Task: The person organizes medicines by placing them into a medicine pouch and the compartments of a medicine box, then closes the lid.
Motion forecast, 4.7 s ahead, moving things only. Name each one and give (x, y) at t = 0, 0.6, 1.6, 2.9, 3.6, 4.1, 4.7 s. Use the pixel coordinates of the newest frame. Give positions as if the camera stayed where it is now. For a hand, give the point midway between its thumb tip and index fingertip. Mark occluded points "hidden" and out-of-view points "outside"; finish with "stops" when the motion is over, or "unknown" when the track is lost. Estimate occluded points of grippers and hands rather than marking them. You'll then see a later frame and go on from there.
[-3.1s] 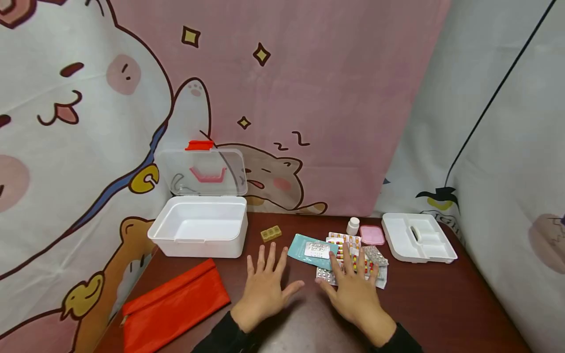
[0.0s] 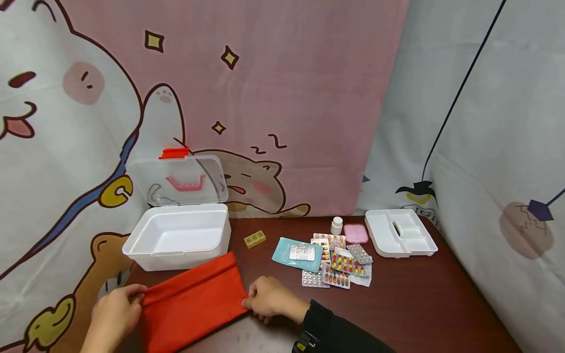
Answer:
red zip pouch: (192, 302) (222, 263) (236, 258) (239, 277) (237, 268) stops
left hand: (144, 297) (172, 271) (215, 258) (239, 265) (240, 258) (236, 259) (221, 266)
right hand: (249, 310) (273, 262) (281, 249) (254, 264) (246, 273) (249, 278) (260, 283)

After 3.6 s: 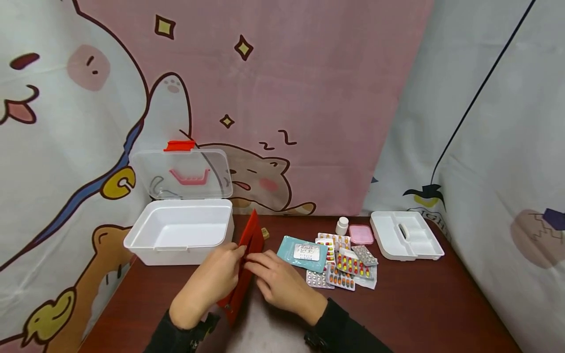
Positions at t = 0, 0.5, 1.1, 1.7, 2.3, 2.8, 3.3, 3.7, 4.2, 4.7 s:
silver blister pack of small tablets: (306, 252) (306, 252) (306, 252) (306, 252) (306, 252) (301, 252) (302, 252) (304, 248) (291, 238) (270, 256)
left hand: (247, 257) (242, 258) (227, 264) (235, 264) (234, 266) (234, 266) (234, 265) (236, 264) (238, 262) (239, 260)
right hand: (252, 272) (254, 277) (265, 283) (271, 275) (307, 238) (305, 247) (307, 256) (309, 248) (300, 239) (275, 247)

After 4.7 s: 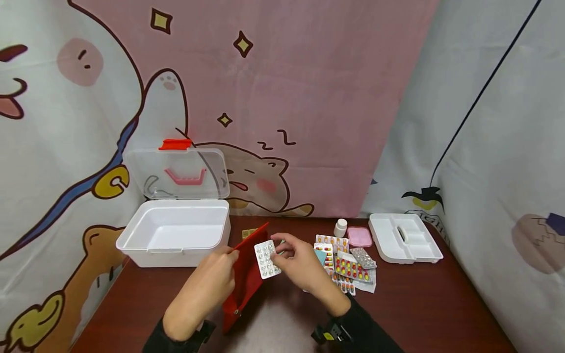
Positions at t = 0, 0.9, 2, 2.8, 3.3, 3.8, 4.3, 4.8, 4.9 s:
silver blister pack of small tablets: (267, 259) hidden (241, 290) stops
silver blister pack of round tablets: (364, 258) (364, 258) (364, 258) (361, 257) (359, 256) (356, 253) (356, 254) (358, 250) (355, 246)
right hand: (273, 249) (249, 281) (279, 270) (343, 249) (366, 252) (362, 257) (365, 259) (365, 253) (362, 249)

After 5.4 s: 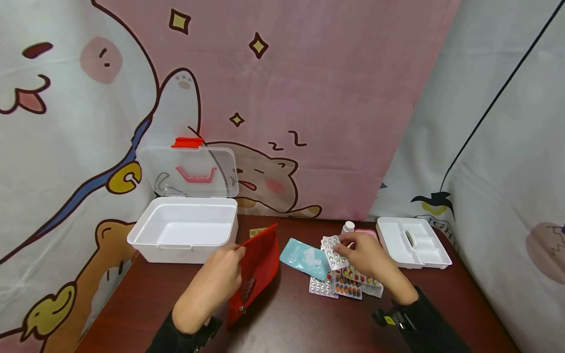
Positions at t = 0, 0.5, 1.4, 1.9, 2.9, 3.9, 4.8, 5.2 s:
silver blister pack of round tablets: (335, 252) (294, 254) (256, 266) (252, 272) (249, 277) (251, 272) stops
right hand: (338, 248) (298, 249) (257, 257) (257, 262) (258, 264) (303, 266) (347, 264) (352, 267)

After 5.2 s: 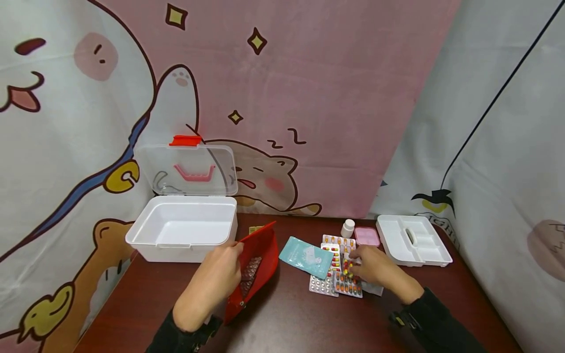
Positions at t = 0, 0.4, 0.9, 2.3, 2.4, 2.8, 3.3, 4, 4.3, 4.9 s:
blister pack of red and yellow capsules: (353, 270) (352, 269) (351, 268) (350, 265) (350, 265) (349, 264) (348, 261) (331, 259) (304, 252) (261, 260)
right hand: (353, 266) (353, 270) (352, 269) (350, 268) (350, 267) (350, 270) (349, 265) (331, 247) (307, 240) (267, 248)

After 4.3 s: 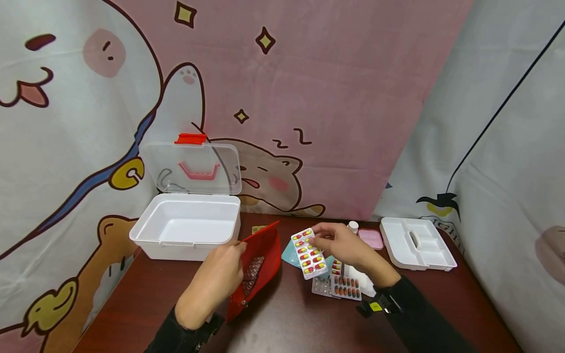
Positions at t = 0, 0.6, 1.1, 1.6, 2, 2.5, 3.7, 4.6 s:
blister pack of red and yellow capsules: (310, 253) (266, 260) (262, 259) (261, 260) (260, 258) (258, 257) (258, 253) (258, 252)
right hand: (311, 241) (270, 248) (266, 247) (269, 246) (269, 244) (268, 246) (327, 244) (347, 266)

